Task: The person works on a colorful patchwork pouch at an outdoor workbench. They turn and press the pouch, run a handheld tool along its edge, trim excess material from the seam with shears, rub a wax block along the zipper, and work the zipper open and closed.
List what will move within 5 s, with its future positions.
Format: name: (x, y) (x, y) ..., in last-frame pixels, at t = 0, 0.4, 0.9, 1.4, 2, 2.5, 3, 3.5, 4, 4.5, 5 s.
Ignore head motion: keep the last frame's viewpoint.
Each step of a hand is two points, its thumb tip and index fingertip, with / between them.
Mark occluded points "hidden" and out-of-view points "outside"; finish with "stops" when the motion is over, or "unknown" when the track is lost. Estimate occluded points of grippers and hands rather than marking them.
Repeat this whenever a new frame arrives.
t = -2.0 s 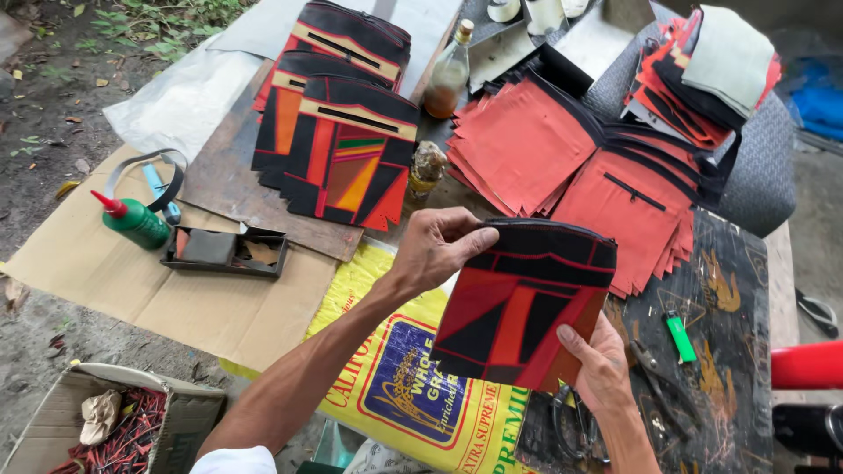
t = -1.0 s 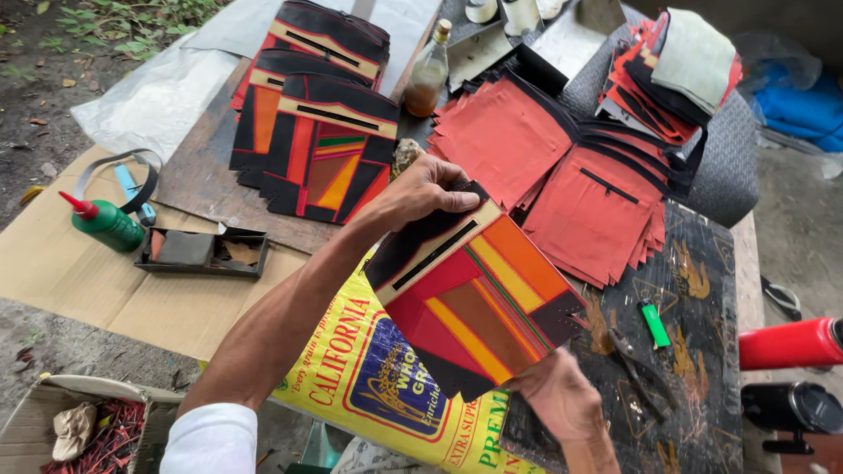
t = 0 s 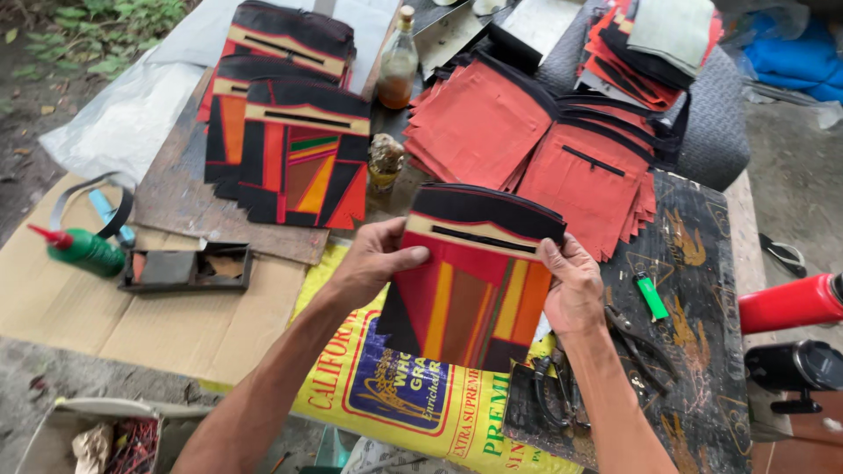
colorful patchwork zipper pouch: (472, 279) (484, 281) (466, 299) (458, 277) (455, 256) (455, 251) (459, 251) (457, 253) (439, 287) (442, 290) (433, 289)
left hand: (426, 256)/(440, 230) (466, 264)/(469, 232) (430, 216)/(427, 222) (438, 239)/(443, 201) (434, 216)/(435, 183) (429, 226)/(427, 189) (428, 229)/(426, 186) (423, 237)/(423, 193) (478, 249)/(492, 225) (496, 234)/(502, 226) (489, 229)/(490, 222)
right hand: (551, 244)/(551, 231) (562, 252)/(561, 243) (552, 262)/(547, 259) (543, 263)/(518, 259) (509, 278)/(502, 250) (513, 273)/(503, 246) (500, 276)/(501, 252) (499, 282)/(501, 254) (480, 303)/(479, 276) (479, 304)/(479, 278) (470, 335)/(458, 306)

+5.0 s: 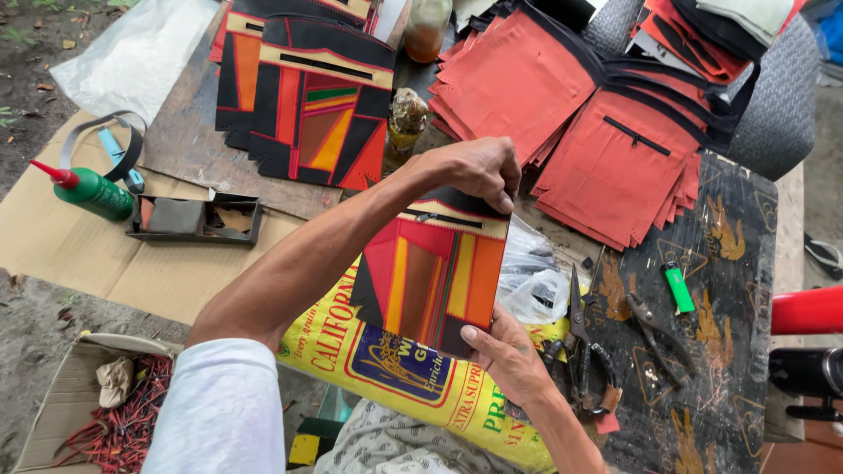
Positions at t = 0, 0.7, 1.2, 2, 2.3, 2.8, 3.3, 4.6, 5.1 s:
colorful patchwork zipper pouch: (432, 273) (441, 264) (440, 250) (441, 245) (443, 243) (442, 243) (442, 243) (486, 261) (475, 298)
left hand: (504, 208)/(506, 201) (495, 203)/(509, 188) (495, 202)/(497, 188) (496, 191)/(497, 174) (500, 189)/(494, 167) (501, 190)/(496, 164) (502, 191)/(498, 165) (464, 206)/(476, 189) (438, 268)/(440, 231)
right hand: (468, 330)/(459, 294) (480, 317)/(467, 305) (479, 295)/(465, 290) (483, 294)/(459, 298) (481, 296)/(459, 299) (479, 299)/(459, 302) (476, 305)/(457, 306) (460, 327)/(452, 295) (503, 234)/(510, 207)

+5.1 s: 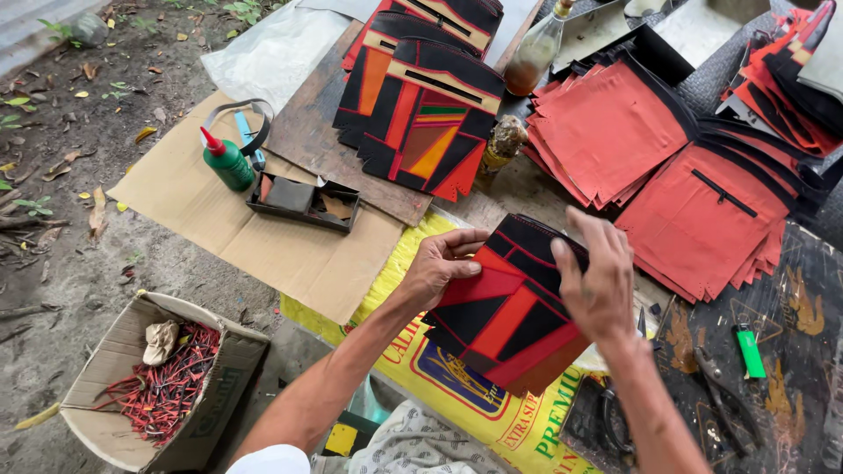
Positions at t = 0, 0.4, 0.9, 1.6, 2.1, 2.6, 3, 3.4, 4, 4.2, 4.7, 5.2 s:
colorful patchwork zipper pouch: (514, 305) (519, 315) (519, 311) (520, 311) (520, 315) (514, 301) (445, 215) (410, 132) (422, 101) (424, 92) (423, 80) (422, 64)
stack of patchwork pouches: (421, 99) (421, 99) (421, 99) (421, 99) (421, 99) (421, 99) (421, 99) (421, 99) (421, 99) (421, 99) outside outside
left hand: (478, 271)/(486, 236) (482, 278)/(494, 248) (470, 276)/(484, 249) (434, 280)/(450, 268) (455, 294)/(461, 267) (498, 252)/(501, 226) (411, 148)/(413, 127) (377, 78)/(377, 71) (399, 62)/(381, 58) (399, 56)/(375, 59) (400, 48)/(377, 42) (394, 31)/(371, 29)
right hand: (557, 243)/(567, 217) (524, 241)/(524, 235) (524, 241)/(522, 233) (523, 241)/(524, 233) (524, 244)/(527, 231) (523, 212)/(519, 205) (511, 189)/(504, 177) (472, 154)/(470, 159) (476, 85)/(510, 86) (467, 54)/(491, 63) (473, 39)/(471, 46) (471, 27)/(487, 28)

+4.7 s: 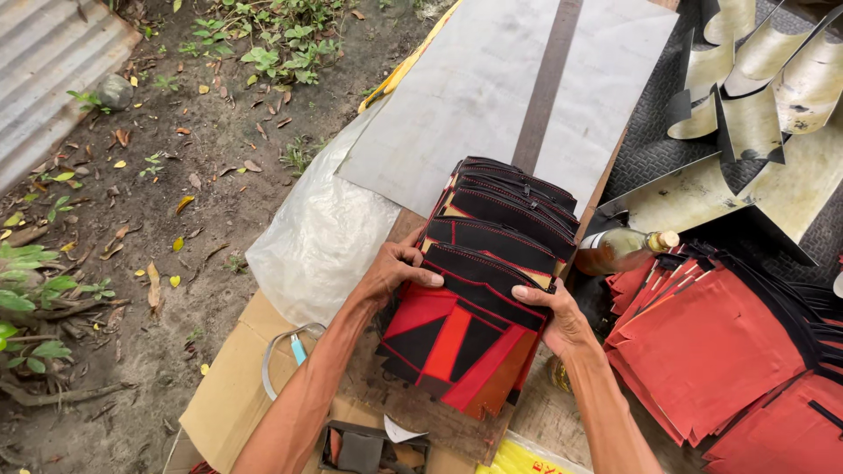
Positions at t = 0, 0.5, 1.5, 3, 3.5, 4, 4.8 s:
colorful patchwork zipper pouch: (464, 329) (462, 331) (411, 252) (412, 255) (450, 245) (497, 192) (509, 279)
stack of patchwork pouches: (498, 230) (499, 237) (448, 175) (449, 171) (496, 144) (546, 105) (536, 166)
long metal ruler: (547, 86) (547, 86) (541, 115) (479, 404) stops
left hand: (434, 284)/(409, 277) (428, 281)/(401, 276) (385, 201)/(363, 197) (382, 202)/(361, 199) (415, 184)/(387, 181) (475, 151)/(464, 121) (466, 278)/(454, 257)
right hand: (520, 291)/(516, 262) (518, 292)/(534, 250) (503, 214)/(539, 192) (505, 223)/(506, 218) (557, 185)/(539, 179) (590, 181)/(593, 170) (534, 293)/(559, 270)

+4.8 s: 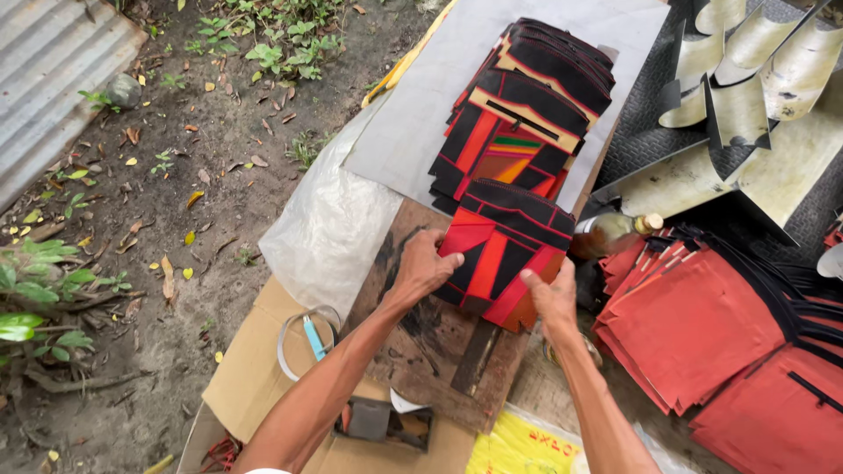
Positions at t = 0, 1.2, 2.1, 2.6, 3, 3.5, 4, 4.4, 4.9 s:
colorful patchwork zipper pouch: (501, 257) (522, 321) (527, 347) (495, 334) (492, 347) (492, 399) (469, 438) (498, 377) (490, 384)
wax lump in small yellow cup: (589, 353) (589, 353) (589, 370) (588, 382) (585, 398) (584, 462) stops
left hand: (460, 256)/(449, 237) (505, 298)/(501, 280) (514, 328)/(516, 313) (477, 313)/(484, 301) (473, 329)/(482, 313) (470, 387)/(506, 379) (485, 413)/(502, 381) (482, 389)/(477, 374) (478, 380)/(493, 364)
right hand: (525, 270)/(548, 248) (612, 399)/(604, 360) (566, 399)/(574, 373) (579, 394)/(601, 358) (580, 411)/(600, 379) (547, 388)/(532, 349) (525, 429)/(522, 399) (548, 404)/(536, 386) (529, 379)/(520, 368)

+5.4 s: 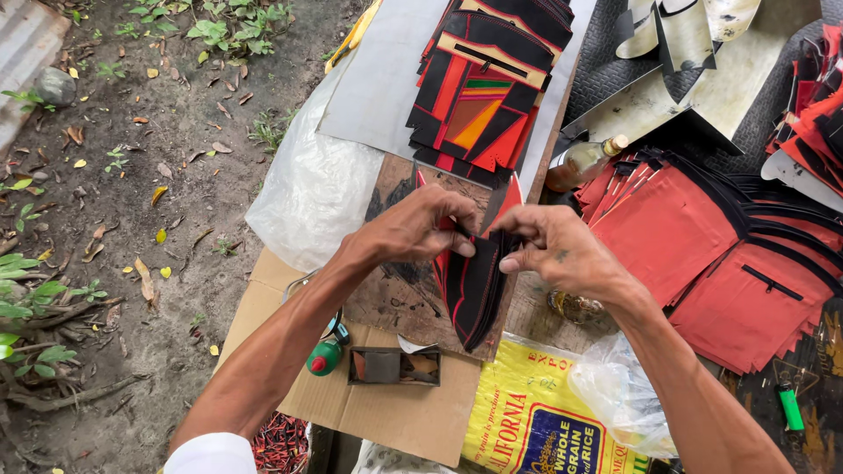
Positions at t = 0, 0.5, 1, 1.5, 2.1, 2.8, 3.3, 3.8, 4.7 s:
colorful patchwork zipper pouch: (472, 276) (465, 239) (471, 247) (494, 311) (470, 300) (501, 269) (500, 272) (493, 283) (488, 273)
small black tray of leather scraps: (394, 366) (394, 366) (394, 366) (394, 366) (394, 366) (394, 366) (394, 366) (397, 366) (402, 385)
left hand: (469, 258)/(470, 237) (471, 197)/(470, 188) (471, 209)/(470, 196) (497, 294)/(485, 271) (474, 263)/(471, 240) (463, 240)/(444, 214) (417, 188)/(410, 181) (397, 397)/(408, 333) (462, 274)/(461, 258)
right hand: (502, 270)/(491, 236) (507, 324)/(530, 289) (512, 347)/(506, 331) (560, 183)/(548, 191) (560, 358)/(563, 353) (547, 368)/(563, 337) (601, 274)/(622, 252) (480, 361)/(482, 356) (497, 334)/(505, 337)

